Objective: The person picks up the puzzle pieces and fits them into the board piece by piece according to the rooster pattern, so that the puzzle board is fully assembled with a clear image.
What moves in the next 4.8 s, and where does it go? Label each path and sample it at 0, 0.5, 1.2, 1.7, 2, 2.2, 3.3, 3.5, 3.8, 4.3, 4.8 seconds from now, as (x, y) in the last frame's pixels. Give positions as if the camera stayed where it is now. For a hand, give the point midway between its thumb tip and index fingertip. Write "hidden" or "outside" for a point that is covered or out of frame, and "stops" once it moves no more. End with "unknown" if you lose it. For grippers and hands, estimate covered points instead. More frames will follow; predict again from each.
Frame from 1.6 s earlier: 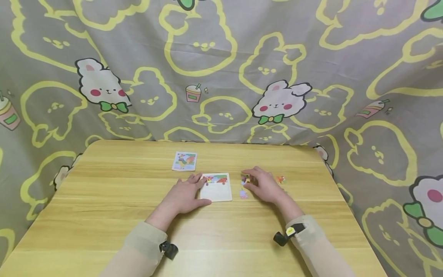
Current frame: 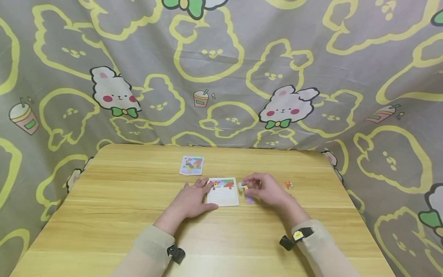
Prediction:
multicolored puzzle piece with dark and yellow patches: (243, 187) (236, 190) (226, 192) (225, 191) (222, 192) (219, 191) (213, 191) stops
right hand: (244, 188) (237, 189) (227, 192) (225, 192) (222, 194) (221, 193) (214, 190) stops

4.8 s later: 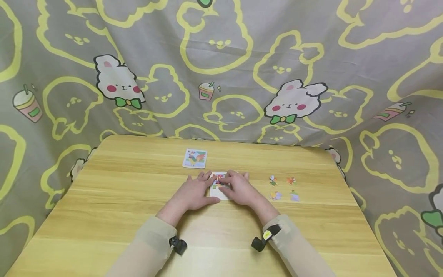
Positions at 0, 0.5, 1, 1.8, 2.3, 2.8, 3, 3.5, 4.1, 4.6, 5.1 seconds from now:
right hand: (218, 185) (219, 185) (218, 186) (233, 186) (253, 184) (264, 183) (267, 181) (273, 181) stops

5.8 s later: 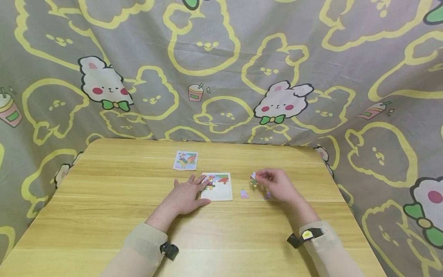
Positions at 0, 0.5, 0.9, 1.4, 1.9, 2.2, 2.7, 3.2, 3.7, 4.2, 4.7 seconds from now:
green and pale blue puzzle piece: (254, 179) (240, 181) (229, 185) (220, 186) (215, 185) stops
right hand: (256, 179) (241, 181) (230, 183) (222, 184) (218, 185) (217, 185) (216, 187) (214, 186) (216, 186) (215, 186) (220, 185)

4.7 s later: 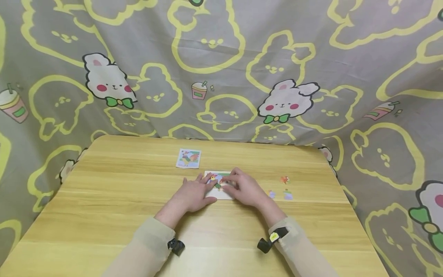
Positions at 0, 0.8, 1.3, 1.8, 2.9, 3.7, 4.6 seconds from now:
right hand: (222, 184) (248, 186) (266, 183) (279, 180) (287, 183) stops

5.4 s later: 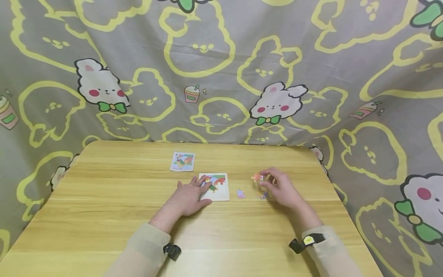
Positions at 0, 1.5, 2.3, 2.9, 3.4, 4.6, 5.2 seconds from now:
orange-red puzzle piece: (258, 178) (221, 184) stops
right hand: (260, 181) (223, 186) (221, 186) (221, 186) (222, 187) (223, 187) (232, 182)

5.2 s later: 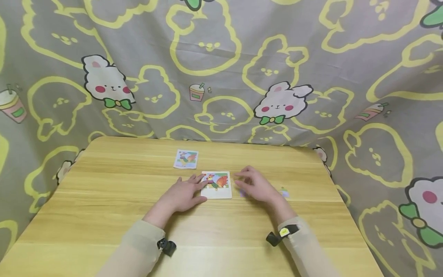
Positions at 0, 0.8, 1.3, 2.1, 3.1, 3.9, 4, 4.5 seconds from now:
lavender puzzle piece: (243, 193) (243, 192) (242, 192) (235, 186) (217, 183) (209, 190) stops
right hand: (235, 181) (244, 195) (242, 195) (236, 187) (218, 188) (209, 193) stops

